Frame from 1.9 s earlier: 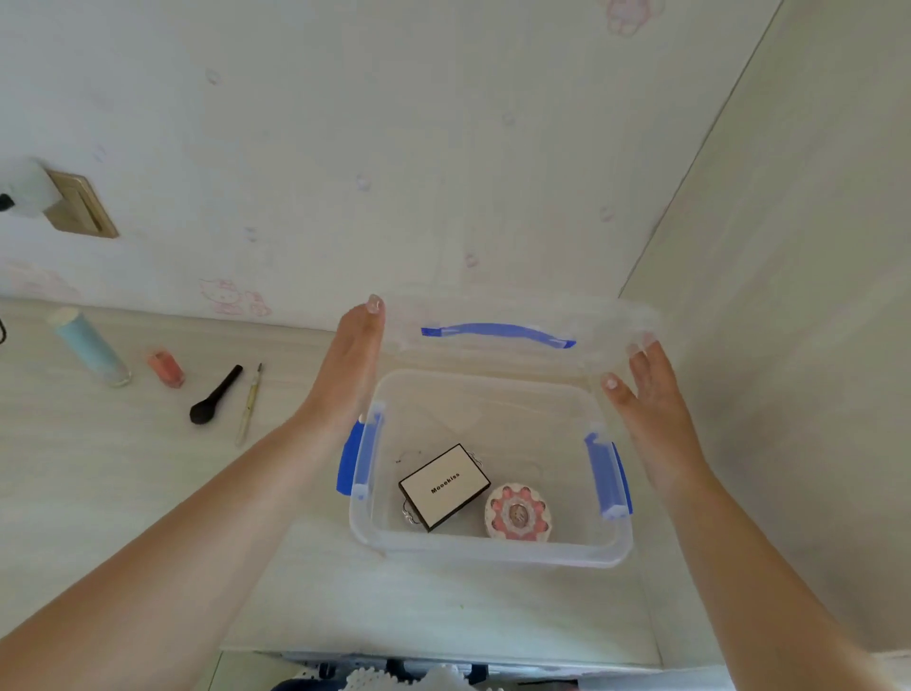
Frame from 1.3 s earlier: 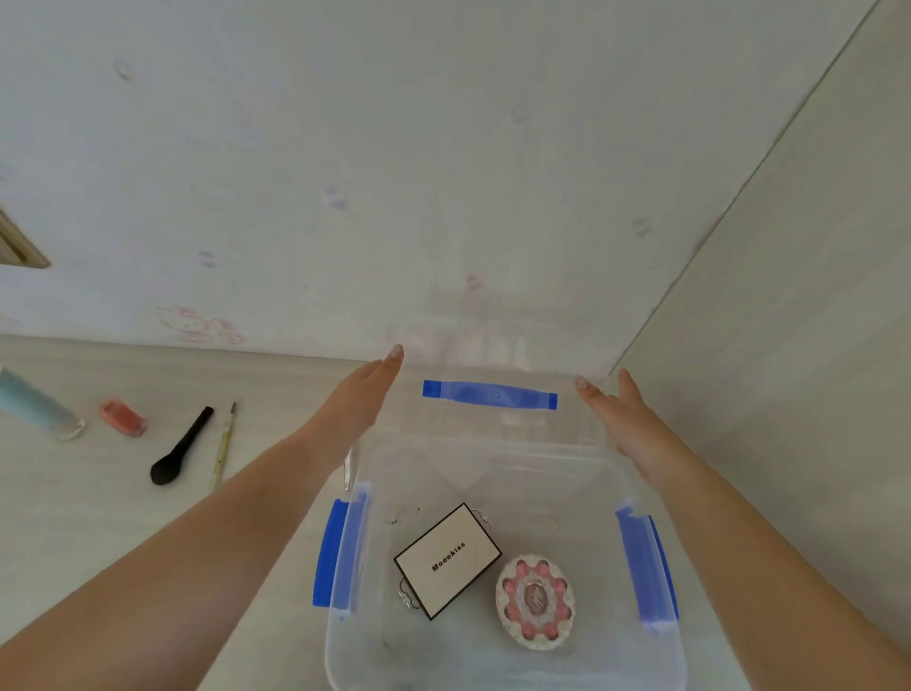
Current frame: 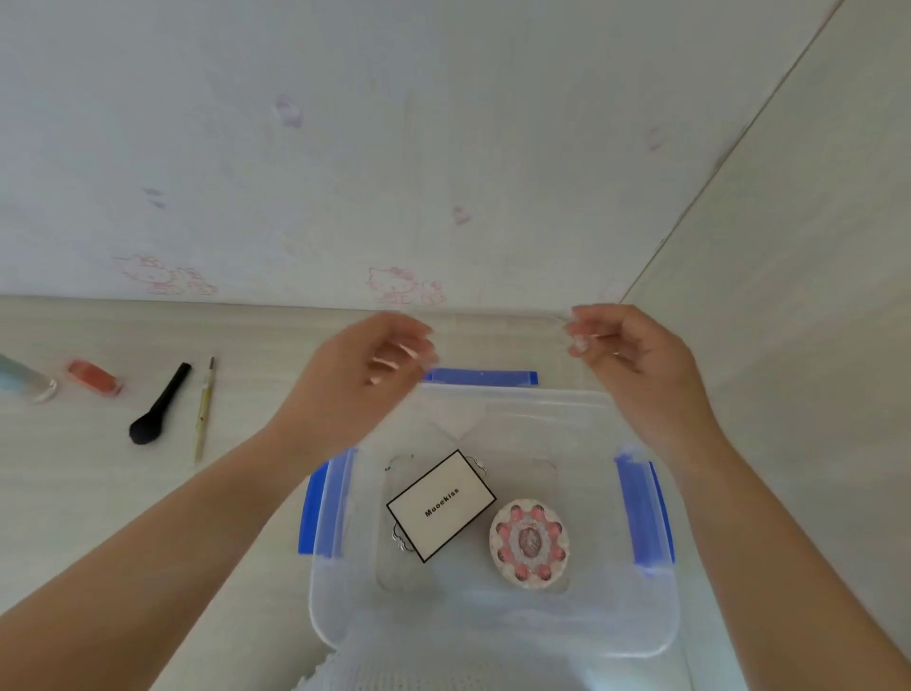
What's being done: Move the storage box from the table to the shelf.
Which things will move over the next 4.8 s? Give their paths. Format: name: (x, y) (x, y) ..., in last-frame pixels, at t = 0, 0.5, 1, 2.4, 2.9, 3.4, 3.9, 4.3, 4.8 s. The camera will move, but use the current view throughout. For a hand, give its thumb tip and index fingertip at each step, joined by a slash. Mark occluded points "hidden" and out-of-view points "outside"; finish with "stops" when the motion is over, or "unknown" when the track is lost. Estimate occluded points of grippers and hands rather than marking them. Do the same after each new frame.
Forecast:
black-edged white Mooekiss palette: (441, 504) (448, 502) (445, 496) (15, 550) outside (23, 505) (27, 501) (9, 503) (4, 502)
pink and white cake-shaped compact: (530, 543) (528, 546) (527, 543) (70, 539) (91, 529) (97, 499) (105, 501) (83, 503) (84, 503)
left hand: (429, 359)/(435, 339) (468, 531)/(445, 463) (456, 524)/(442, 452) (5, 561)/(6, 529) outside (5, 509)/(6, 489) (23, 509)/outside (6, 501)/outside outside/(1, 441)
right hand: (574, 341)/(571, 317) (527, 561)/(507, 468) (531, 561)/(519, 493) (69, 539)/(102, 474) (71, 528)/(130, 491) (82, 498)/(136, 463) (97, 500)/(140, 464) (73, 490)/(125, 436) (29, 478)/(39, 401)

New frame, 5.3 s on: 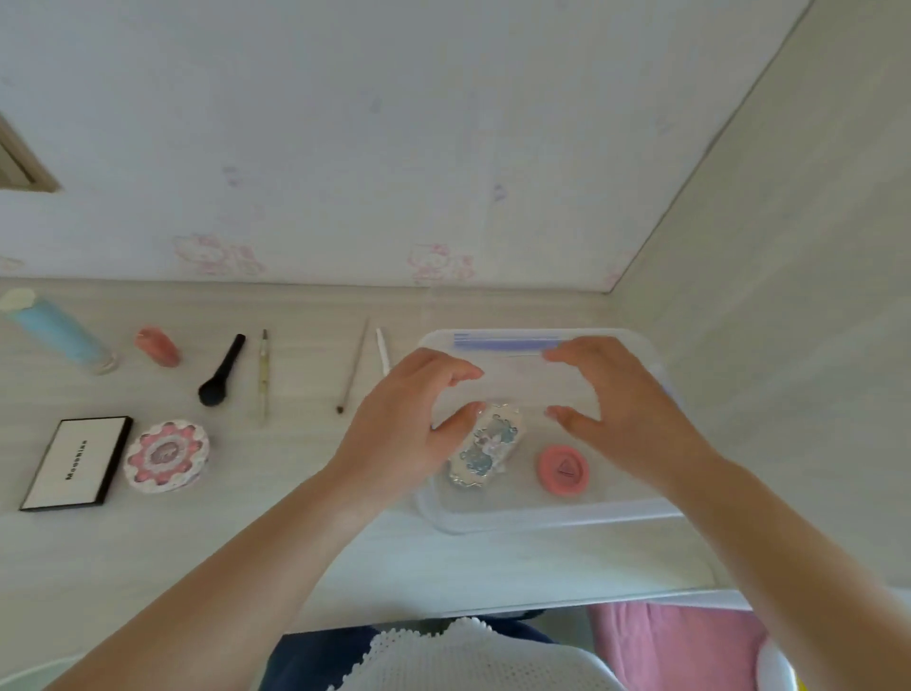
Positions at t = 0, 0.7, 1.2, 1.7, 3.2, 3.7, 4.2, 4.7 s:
ornate silver and blue makeup case: (485, 443) (495, 439) (505, 434) (505, 436) (269, 475) (297, 458) stops
small round pink blush: (562, 469) (567, 471) (567, 473) (563, 429) (334, 453) (359, 447) stops
left hand: (480, 405)/(481, 373) (517, 470)/(472, 420) (505, 461)/(484, 410) (513, 444)/(490, 410) (277, 474)/(269, 471) (307, 454)/(286, 447) (307, 455)/(270, 444) (306, 456)/(268, 444)
right hand: (547, 404)/(539, 348) (571, 475)/(555, 436) (566, 479)/(549, 433) (564, 432)/(558, 419) (344, 447)/(342, 425) (372, 450)/(376, 425) (359, 453)/(381, 423) (356, 449)/(382, 417)

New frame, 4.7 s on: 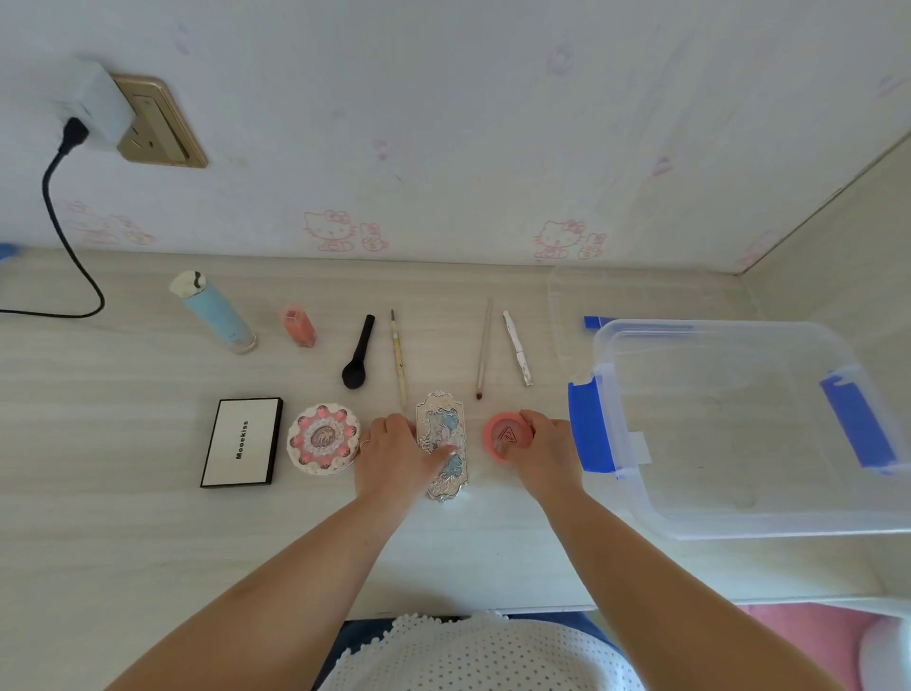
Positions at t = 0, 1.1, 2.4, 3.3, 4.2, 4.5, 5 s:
clear plastic lid with blue handle: (639, 326) (639, 326) (688, 273) (811, 378) (774, 423) (748, 413) (752, 414)
clear storage box with blue latches: (736, 425) (736, 425) (736, 425) (736, 425) (736, 425) (734, 444) (737, 443)
ornate silver and blue makeup case: (441, 446) (467, 454) stops
left hand: (451, 443)/(410, 429) (597, 235)/(592, 243) (616, 253)/(571, 214) (718, 451)/(723, 399) (715, 506)/(667, 462) (653, 440)/(670, 437) (650, 437)/(673, 411)
right hand: (501, 438)/(520, 405) (811, 241)/(815, 221) (774, 261)/(790, 230) (890, 439)/outside (882, 466)/outside (862, 450)/(845, 420) (872, 447)/(879, 413)

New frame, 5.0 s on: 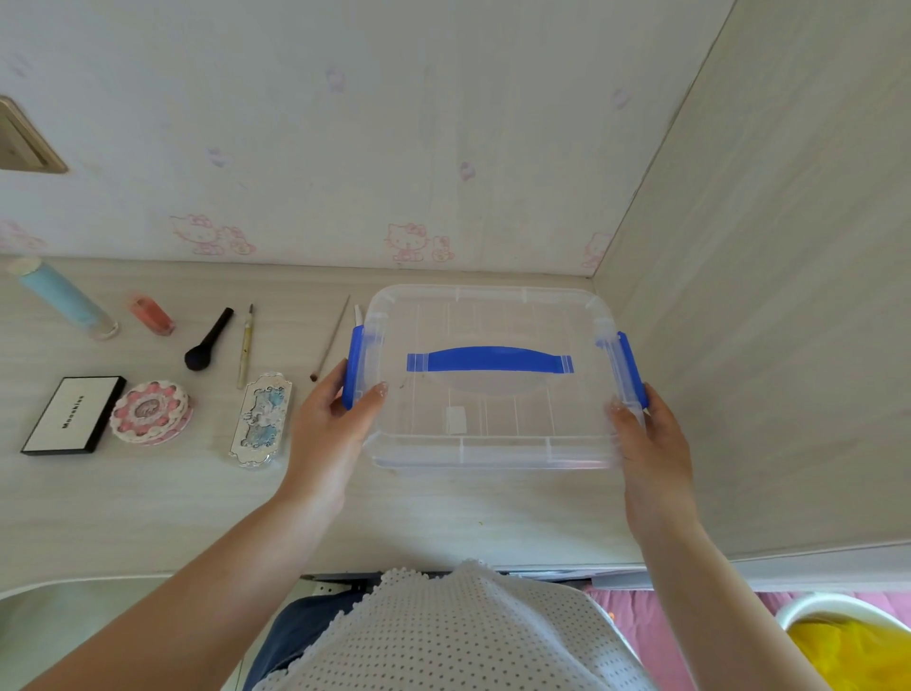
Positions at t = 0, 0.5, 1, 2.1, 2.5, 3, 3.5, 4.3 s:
clear storage box with blue latches: (491, 400) (491, 402) (485, 399) outside hidden hidden hidden hidden
left hand: (381, 384)/(385, 355) (379, 380)/(377, 352) (370, 390)/(361, 352) unknown

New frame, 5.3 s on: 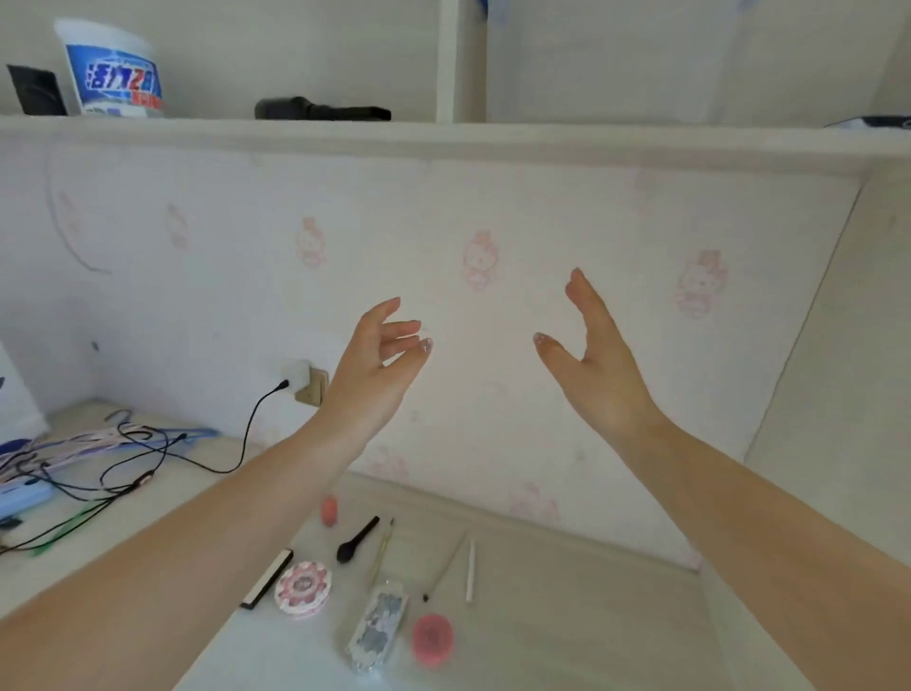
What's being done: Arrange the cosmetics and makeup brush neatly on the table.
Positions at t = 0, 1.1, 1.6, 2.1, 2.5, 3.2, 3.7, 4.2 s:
light blue cosmetic bottle: (289, 487) (289, 487) (289, 487) (289, 487) (287, 491) (262, 490) stops
light blue cap with gold top: (287, 468) (287, 468) (287, 468) (287, 468) (285, 468) (266, 437) (266, 496) (263, 507)
left hand: (423, 341)/(405, 299) (236, 472)/(241, 452) (230, 506)/(233, 488) (254, 502)/(256, 477) (291, 498)/(296, 478) (263, 493)/(272, 478) (257, 491)/(255, 477) (261, 493)/(262, 471)
right hand: (536, 335)/(572, 268) (306, 475)/(309, 443) (286, 511)/(296, 482) (265, 494)/(288, 462) (279, 476)/(300, 457) (269, 435)/(284, 418) (275, 497)/(281, 469) (269, 512)/(285, 465)

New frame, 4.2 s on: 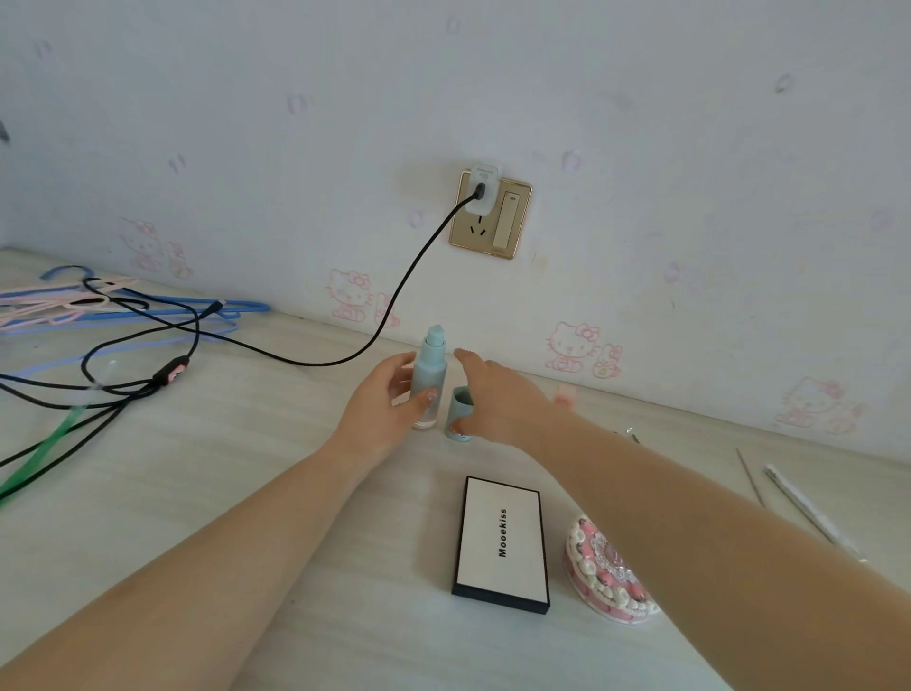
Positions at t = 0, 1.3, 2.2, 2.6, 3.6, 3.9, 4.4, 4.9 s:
coral lip gloss bottle: hidden (564, 411) (587, 419) (586, 419) (543, 427) (527, 440) (519, 435) (522, 434)
coral lip gloss cap with applicator: (564, 402) (585, 395) (639, 420) (639, 421) (635, 411) (580, 424) (554, 440) (555, 437)
left hand: (436, 391)/(422, 354) (577, 421)/(560, 406) (613, 435)/(606, 408) (613, 436)/(603, 406) (550, 440)/(539, 422) (534, 440)/(525, 428) (522, 435)/(515, 418) (507, 444)/(495, 405)
right hand: (450, 424)/(455, 347) (581, 389)/(572, 378) (628, 386)/(639, 436) (622, 378)/(618, 406) (621, 431)/(621, 414) (563, 441)/(572, 423) (542, 451)/(541, 434) (653, 428)/(640, 409)

